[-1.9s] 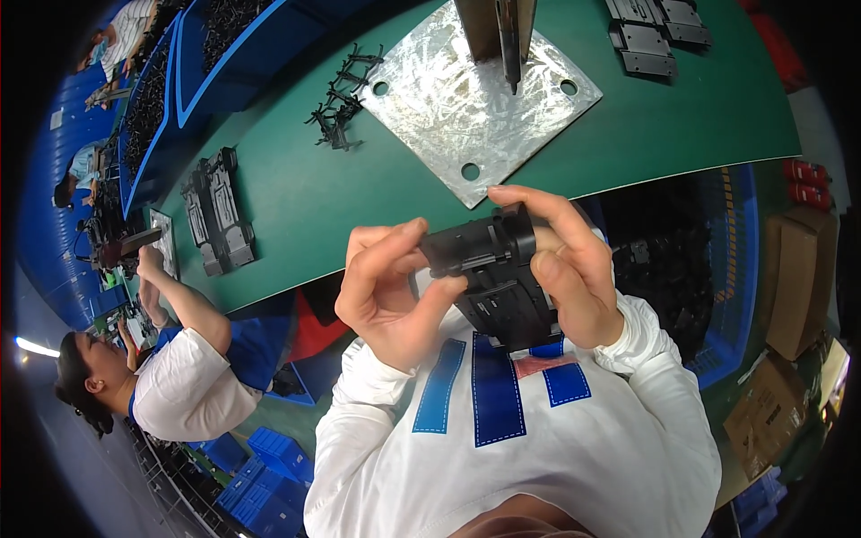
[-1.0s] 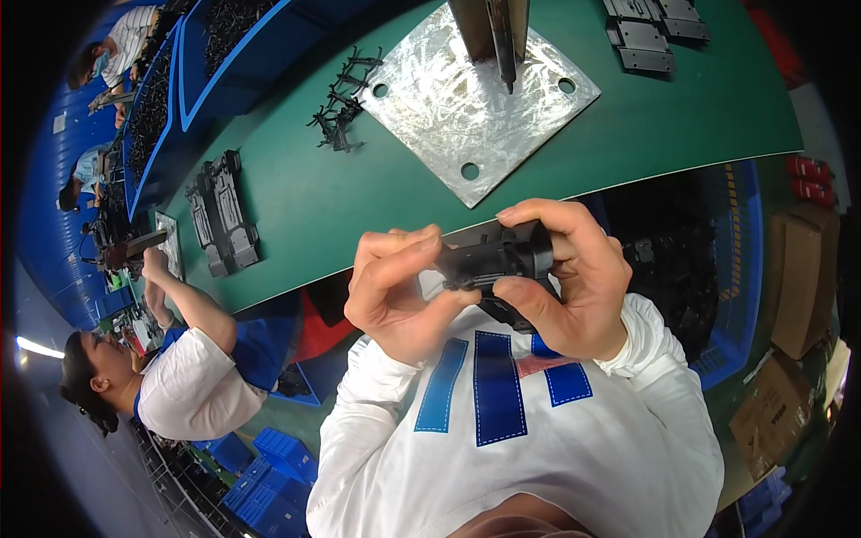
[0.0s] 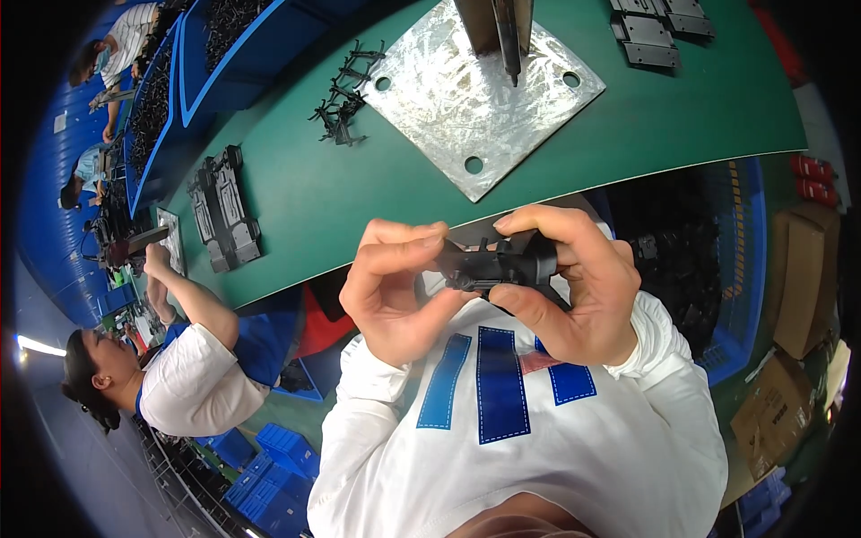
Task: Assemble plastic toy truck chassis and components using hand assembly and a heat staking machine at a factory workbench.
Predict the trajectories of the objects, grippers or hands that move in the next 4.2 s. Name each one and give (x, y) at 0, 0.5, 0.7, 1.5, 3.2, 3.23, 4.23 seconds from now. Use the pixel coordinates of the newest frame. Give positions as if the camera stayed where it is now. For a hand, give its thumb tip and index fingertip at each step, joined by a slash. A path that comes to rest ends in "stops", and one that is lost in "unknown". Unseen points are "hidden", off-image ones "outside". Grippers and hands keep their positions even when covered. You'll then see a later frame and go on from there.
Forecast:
black plastic toy truck chassis: (500, 269) (513, 268) (517, 265) (511, 256) (565, 201) (565, 199) (555, 201)
left hand: (473, 288)/(432, 241) (486, 289)/(464, 227) (495, 292)/(477, 251) (494, 270)/(460, 244) (494, 149)/(476, 115) (491, 148)/(475, 116) (471, 158)/(458, 120)
right hand: (494, 292)/(514, 215) (514, 279)/(525, 213) (526, 270)/(521, 210) (496, 268)/(487, 260) (569, 123)/(506, 131) (567, 121)/(503, 129) unknown

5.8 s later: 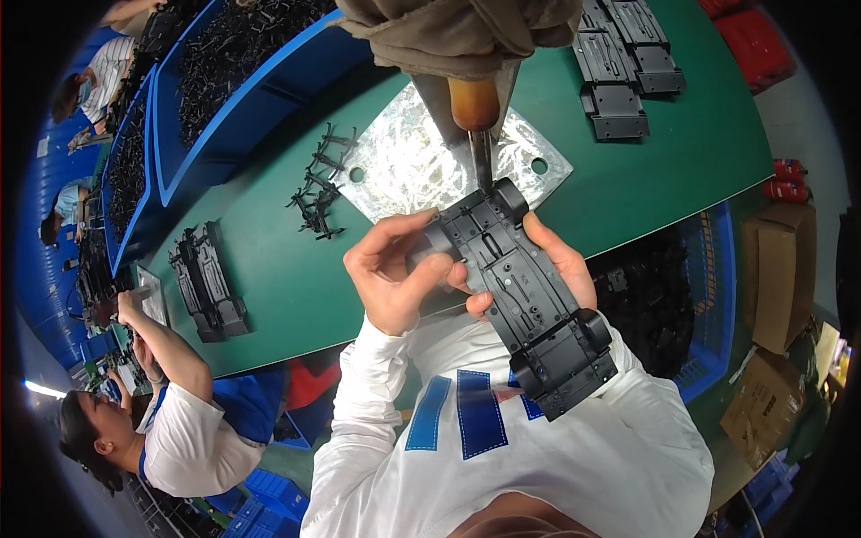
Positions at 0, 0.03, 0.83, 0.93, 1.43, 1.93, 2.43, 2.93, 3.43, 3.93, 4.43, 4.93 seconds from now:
black plastic toy truck chassis: (522, 292) (522, 292) (523, 293) (523, 293) (523, 294) (523, 293) (523, 293) (529, 286) (543, 279) stops
left hand: (440, 255)/(429, 215) (440, 255)/(429, 215) (440, 256)/(431, 216) (439, 256)/(429, 216) (438, 251)/(430, 212) (439, 251)/(428, 212) (439, 252)/(430, 213) (446, 253)/(435, 215) (471, 236)/(464, 198) (476, 233)/(468, 195) stops
right hand: (530, 213)/(463, 228) (530, 213)/(463, 228) (532, 211)/(464, 228) (531, 212)/(464, 228) (532, 211)/(463, 230) (532, 212)/(463, 228) (531, 211)/(462, 227) (534, 208)/(470, 218) (558, 203)/(495, 210) (564, 203)/(498, 209) stops

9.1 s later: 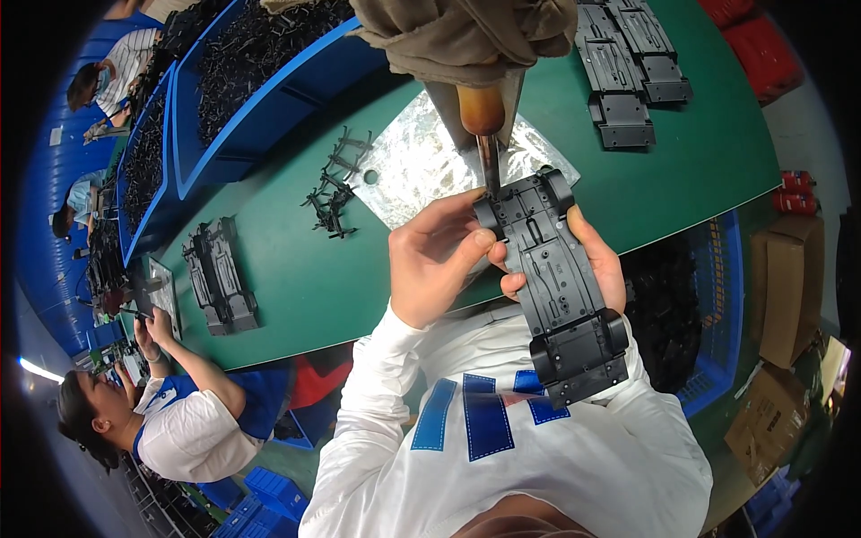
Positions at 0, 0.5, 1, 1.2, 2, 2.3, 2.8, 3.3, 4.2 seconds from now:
black plastic toy truck chassis: (554, 282) (553, 279) (535, 267) (534, 264) (535, 248) stops
left hand: (488, 237)/(479, 197) (488, 234)/(481, 196) (469, 218)/(468, 189) (467, 215)/(468, 185) (463, 194)/(470, 169) stops
right hand: (576, 205)/(508, 212) (572, 204)/(509, 210) (554, 194)/(492, 207) (553, 191)/(493, 205) (555, 174)/(494, 179) stops

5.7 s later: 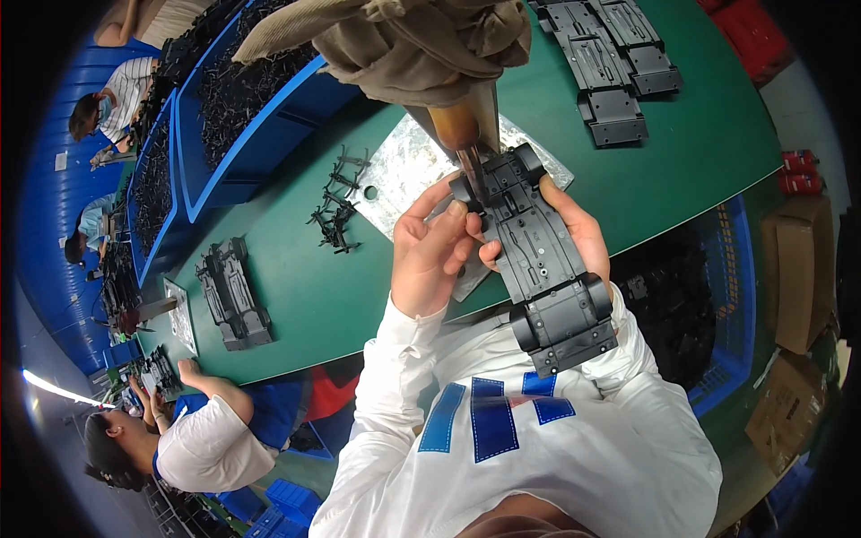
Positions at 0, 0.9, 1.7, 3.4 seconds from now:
black plastic toy truck chassis: (534, 253) (536, 254) (520, 281) (492, 265)
left hand: (457, 204)/(464, 177) (458, 207)/(465, 179) (447, 235)/(452, 215) (422, 215)/(425, 190)

